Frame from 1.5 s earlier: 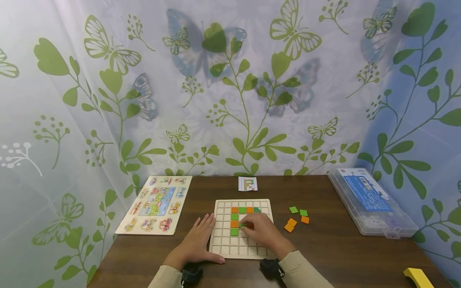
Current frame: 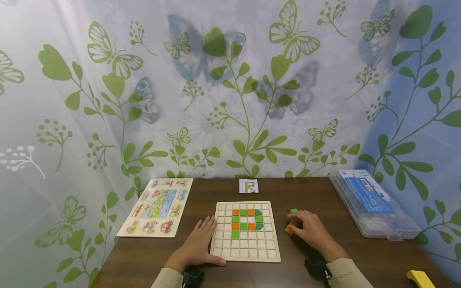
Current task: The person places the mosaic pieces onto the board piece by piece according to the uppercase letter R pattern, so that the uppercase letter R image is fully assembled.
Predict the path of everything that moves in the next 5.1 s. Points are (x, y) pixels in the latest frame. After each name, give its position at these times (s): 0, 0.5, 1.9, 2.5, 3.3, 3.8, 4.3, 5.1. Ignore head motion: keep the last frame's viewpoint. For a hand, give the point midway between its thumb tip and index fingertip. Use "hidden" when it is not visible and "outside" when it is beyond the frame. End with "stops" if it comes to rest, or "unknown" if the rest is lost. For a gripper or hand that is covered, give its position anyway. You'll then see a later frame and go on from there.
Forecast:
orange square tile: (289, 230) (289, 230) (288, 230) (287, 229) (286, 228) (282, 227) (266, 229) (236, 241)
right hand: (292, 223) (291, 226) (291, 230) (290, 230) (288, 228) (285, 228) (267, 231) (237, 245)

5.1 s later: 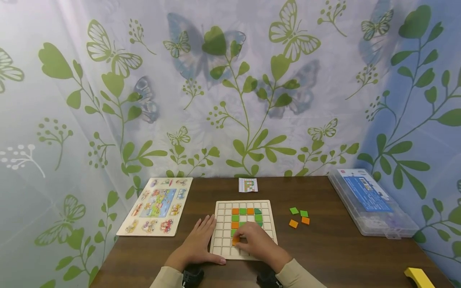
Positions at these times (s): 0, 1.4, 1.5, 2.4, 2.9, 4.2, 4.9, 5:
right hand: (237, 244) (236, 243) (236, 243) (259, 219) (287, 203) (292, 209) (296, 212) (296, 212)

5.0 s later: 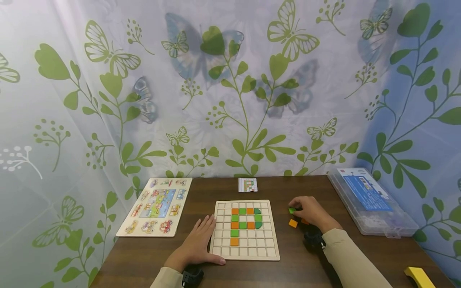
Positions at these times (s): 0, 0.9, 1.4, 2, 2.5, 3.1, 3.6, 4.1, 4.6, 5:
green square tile: (292, 210) (289, 211) (282, 213) (268, 221) (259, 228) (243, 238) (235, 249) stops
right hand: (295, 212) (292, 212) (284, 215) (270, 222) (261, 229) (245, 241) (236, 252) (236, 256) (238, 256) (242, 248)

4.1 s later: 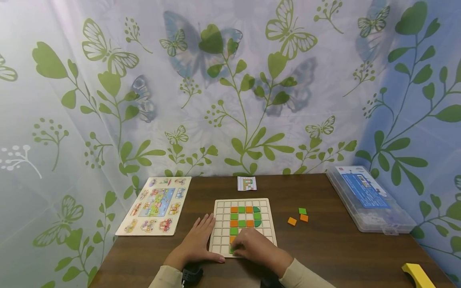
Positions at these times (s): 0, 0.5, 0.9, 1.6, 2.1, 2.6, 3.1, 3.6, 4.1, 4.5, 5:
orange square tile: (292, 221) (292, 221) (292, 221) (292, 221) (292, 221) (292, 221) (292, 221) (292, 221) (291, 221) (285, 221) (275, 222)
right hand: (235, 254) (237, 254) (241, 246) (262, 229) (276, 221) (288, 221) (293, 223) (294, 223) (294, 223) (288, 224) (277, 224)

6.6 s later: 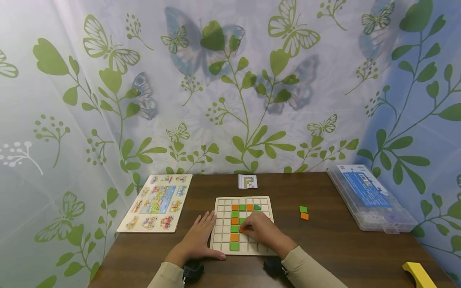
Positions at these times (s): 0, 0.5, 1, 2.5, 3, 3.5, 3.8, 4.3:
right hand: (245, 232) (244, 231) (248, 229) (277, 213) (292, 207) (298, 210) (302, 211) (303, 212)

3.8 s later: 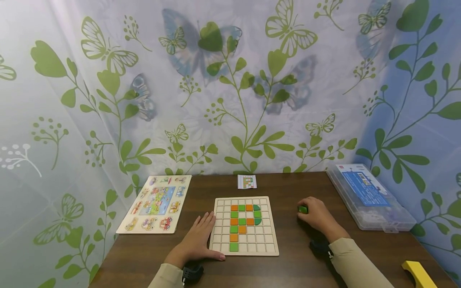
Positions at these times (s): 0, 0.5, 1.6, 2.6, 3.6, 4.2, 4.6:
green square tile: (303, 210) (300, 210) (273, 219) (251, 237) stops
right hand: (302, 211) (303, 212) (274, 220) (252, 239) (257, 231) (273, 216) (289, 210)

